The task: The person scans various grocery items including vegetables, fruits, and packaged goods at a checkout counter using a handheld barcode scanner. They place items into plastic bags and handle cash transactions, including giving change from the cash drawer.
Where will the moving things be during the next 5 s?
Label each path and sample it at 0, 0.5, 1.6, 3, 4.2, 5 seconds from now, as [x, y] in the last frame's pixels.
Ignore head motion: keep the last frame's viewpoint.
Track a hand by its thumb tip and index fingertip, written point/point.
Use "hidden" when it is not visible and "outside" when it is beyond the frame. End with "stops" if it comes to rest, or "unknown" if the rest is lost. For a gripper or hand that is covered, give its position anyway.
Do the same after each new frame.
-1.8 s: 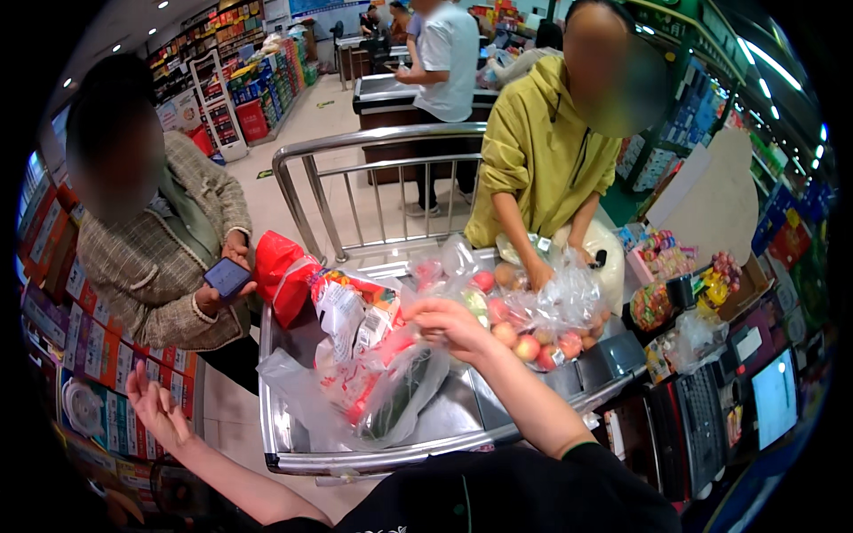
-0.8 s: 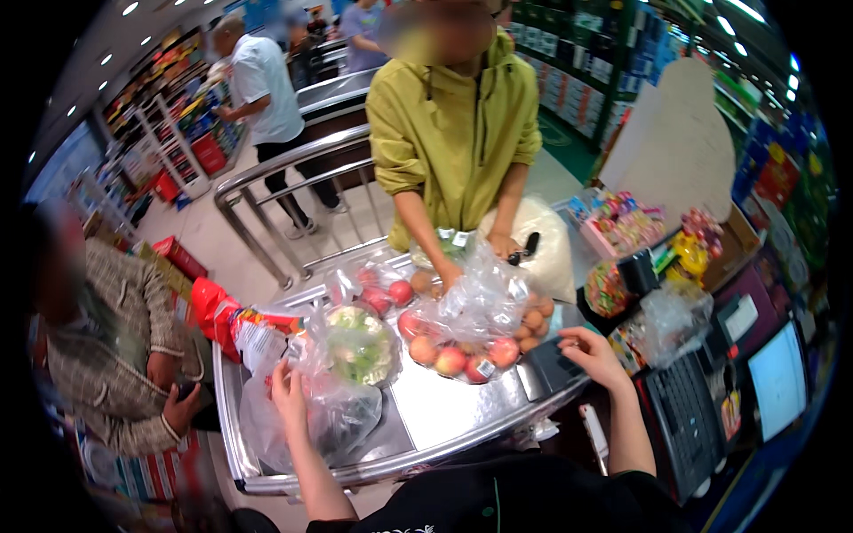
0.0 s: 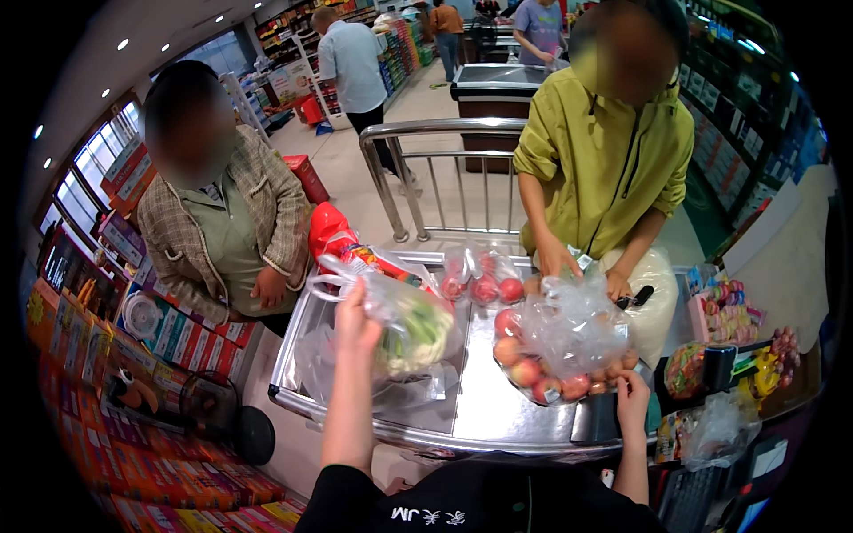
bagged cauliflower: [411, 330] [318, 345] [401, 344] [381, 344] [320, 348] [333, 351]
translucent shopping bag with vegetables: [373, 380] [393, 383] [389, 381] [386, 362] [333, 351] [345, 353]
left hand: [354, 281]/[369, 276] [271, 314]/[287, 304] [389, 302]/[395, 299] [324, 297]/[328, 305] [240, 309]/[241, 307] [552, 370]/[544, 344]
right hand: [617, 381]/[616, 377] [410, 359]/[431, 329] [429, 367]/[437, 358] [418, 326]/[425, 313] [378, 332]/[376, 316] [603, 444]/[606, 394]

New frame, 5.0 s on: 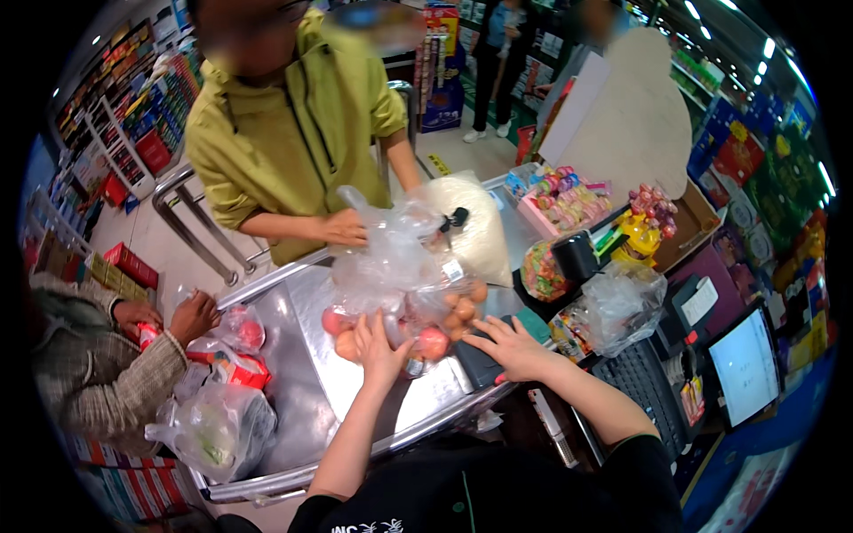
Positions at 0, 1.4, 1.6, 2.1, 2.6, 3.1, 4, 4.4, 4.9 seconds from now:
black barcode scanner: [485, 357] [468, 369] [468, 384] [372, 360] [419, 389] [484, 400] [504, 395] [533, 354] [466, 332]
larger clear bag of apples: [386, 336] [369, 388] [363, 386] [350, 413] [326, 399] [285, 339] stops
clear bag of eggs: [461, 304] [461, 304] [461, 304] [461, 304] [461, 304] [461, 304] [459, 332] [437, 351] [408, 398]
left hand: [402, 342]/[378, 322] [347, 374]/[367, 373] [318, 378]/[346, 373] [323, 411]/[341, 402] [283, 389]/[301, 377] [359, 356]/[348, 337] [423, 277]/[443, 282] [402, 304]/[426, 307] [372, 353]/[391, 351]
right hand: [498, 380]/[466, 337] [472, 392]/[444, 351] [479, 411]/[461, 362] [376, 391]/[386, 343] [431, 416]/[450, 365] [477, 430]/[500, 386] [494, 426]/[522, 382] [517, 387]/[563, 344] [473, 367]/[507, 316]

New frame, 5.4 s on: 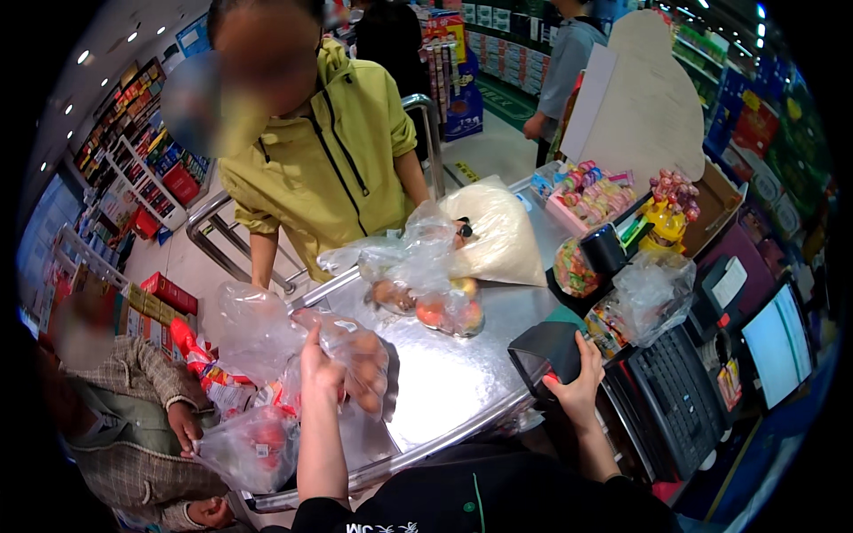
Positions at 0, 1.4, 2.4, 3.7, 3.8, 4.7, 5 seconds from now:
black barcode scanner: [546, 356] [539, 359] [485, 342] [500, 356] stops
clear bag of eggs: [357, 362] [348, 183] stops
smaller clear bag of apples: [446, 306] [436, 337] [415, 379] [402, 377] stops
plastic shopping bag with red print: hidden hidden hidden [521, 417] [523, 417] [383, 405] [288, 414]
left hand: [317, 321]/[334, 322] [406, 375]/[401, 352] [388, 429]/[389, 425] [386, 424]/[387, 420] [384, 429]/[384, 425] [380, 392]/[385, 378] [264, 391]/[254, 370]
right hand: [548, 381]/[580, 336] [542, 384]/[573, 338] [497, 365]/[475, 325] [506, 417]/[513, 414] [508, 418]/[514, 416] [361, 379]/[343, 319] [268, 365]/[281, 359]

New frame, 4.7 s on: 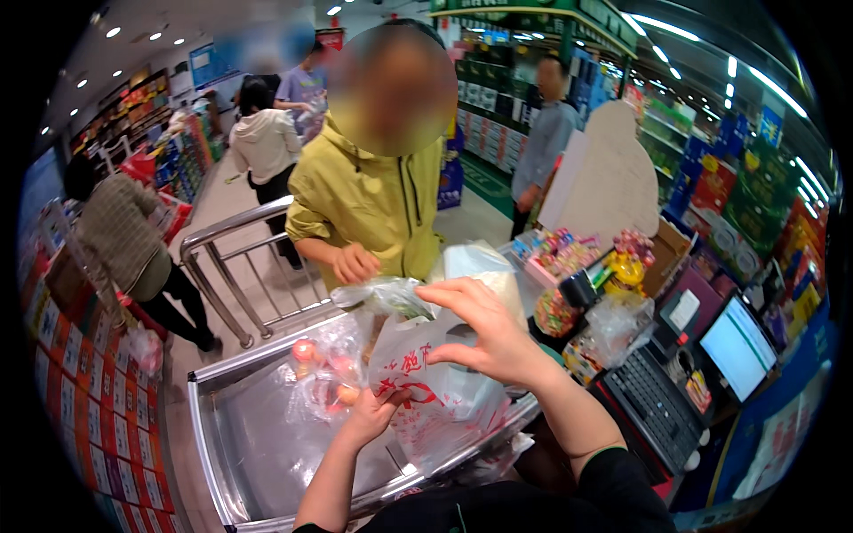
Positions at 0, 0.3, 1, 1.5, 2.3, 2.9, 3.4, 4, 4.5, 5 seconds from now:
black barcode scanner: [494, 380] [494, 380] [494, 380] [494, 380] [491, 379] [488, 380] [472, 380] [468, 378] [483, 375] [482, 377]
plastic shopping bag with red print: [429, 386] [315, 411] [318, 468] [249, 454] [262, 367] [283, 343] stops
left hand: [404, 397]/[409, 385] [289, 393]/[282, 373] [274, 457]/[279, 460] [185, 460]/[179, 465] [251, 421]/[235, 409] [383, 330]/[383, 315] [412, 428]/[397, 404] [423, 404]/[420, 382] [400, 454]/[406, 439] [379, 444]/[386, 439]
right hand: [430, 347]/[427, 296] [339, 343]/[351, 340] [299, 443]/[311, 434] [323, 431]/[327, 428] [499, 374]/[504, 349] [500, 400]/[479, 358] [477, 407]/[466, 360] [467, 401]/[458, 357] [490, 397]/[481, 354] [490, 397]/[480, 353]

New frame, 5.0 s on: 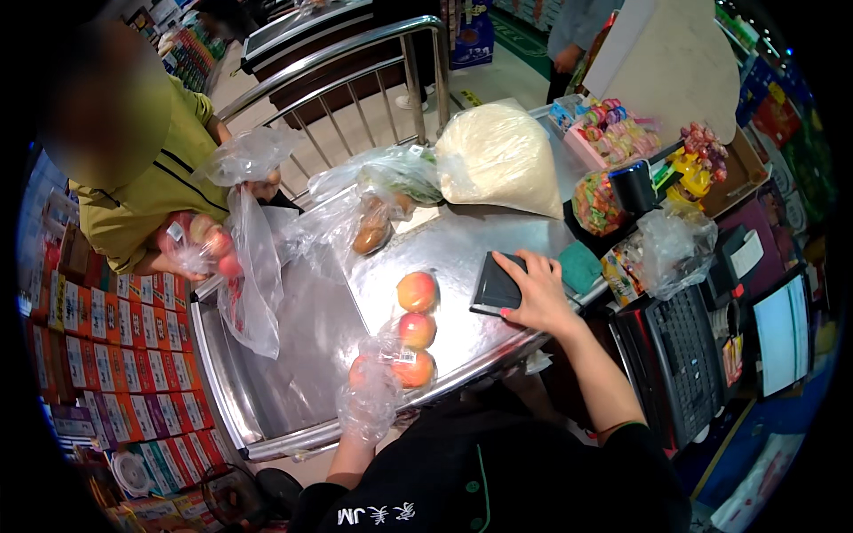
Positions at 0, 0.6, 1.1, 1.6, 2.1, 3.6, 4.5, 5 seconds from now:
black barcode scanner: [500, 284] [443, 316] [509, 268] [496, 260] [462, 252] [443, 244] [479, 266] [472, 270]
smaller clear bag of apples: [407, 342] [401, 342] [231, 324] stops
clear bag of brown potatoes: [373, 229] [373, 229] [373, 229] [389, 259] [426, 334] [416, 333] [318, 314] [283, 290]
left hand: [375, 359]/[383, 351] [373, 367]/[380, 364] [359, 265]/[339, 246] [376, 234]/[376, 231] [407, 309]/[419, 304] [398, 325]/[405, 319] [315, 274]/[297, 271] [412, 217]/[414, 199]
right hand: [508, 310]/[500, 254] [452, 352]/[464, 302] [512, 292]/[521, 240] [501, 287]/[505, 235] [444, 278]/[459, 223] [442, 282]/[448, 223] [486, 302]/[482, 248] [480, 305]/[472, 247]

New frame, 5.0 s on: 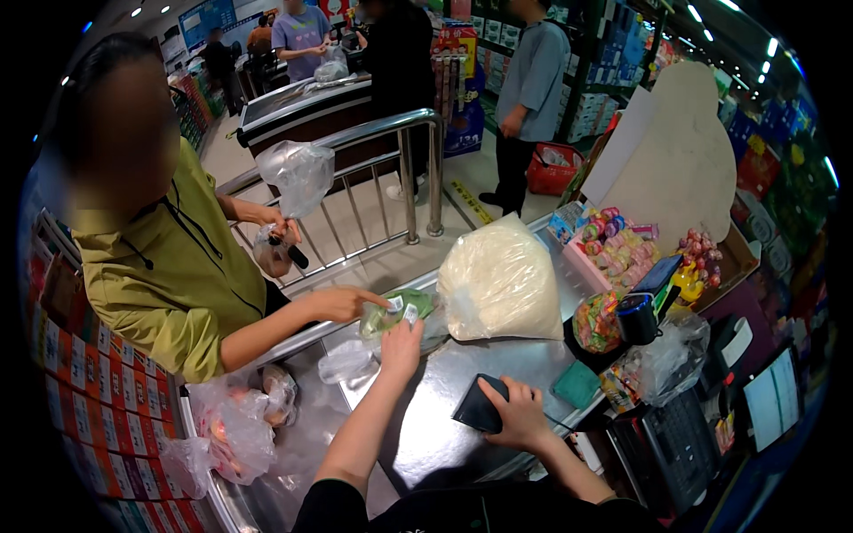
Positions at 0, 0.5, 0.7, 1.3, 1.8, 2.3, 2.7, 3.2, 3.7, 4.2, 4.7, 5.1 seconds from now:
black barcode scanner: [481, 404] [484, 403] [485, 406] [382, 397] [361, 387] [359, 378] [398, 368] [389, 373] [548, 416] [552, 427] stops
clear bag of green vegetables: [397, 317] [397, 415] [401, 422] [397, 432] [395, 440] [394, 432] [393, 410] [377, 411] [294, 388] stops
large clear bag of rice: [498, 284] [498, 284] [498, 284] [498, 284] [498, 284] [498, 284] [498, 284] [498, 284] [498, 284] [506, 287] [506, 292] [458, 349]
left hand: [417, 343]/[420, 326] [406, 469]/[414, 456] [376, 417]/[378, 401] [397, 386]/[394, 372] [402, 386]/[396, 362] [400, 385]/[396, 360] [456, 419]/[448, 400] [451, 401]/[438, 373] [337, 348]/[331, 338] [468, 315]/[457, 308] [471, 302]/[469, 286] [445, 393]/[447, 384]
right hand: [488, 434]/[482, 383] [493, 433]/[489, 380] [496, 431]/[490, 377] [414, 430]/[374, 404] [386, 419]/[349, 415] [398, 403]/[362, 372] [431, 399]/[407, 361] [407, 404]/[383, 379] [552, 443]/[577, 400] [544, 462]/[568, 422] [553, 455]/[581, 413] [556, 446]/[582, 402]

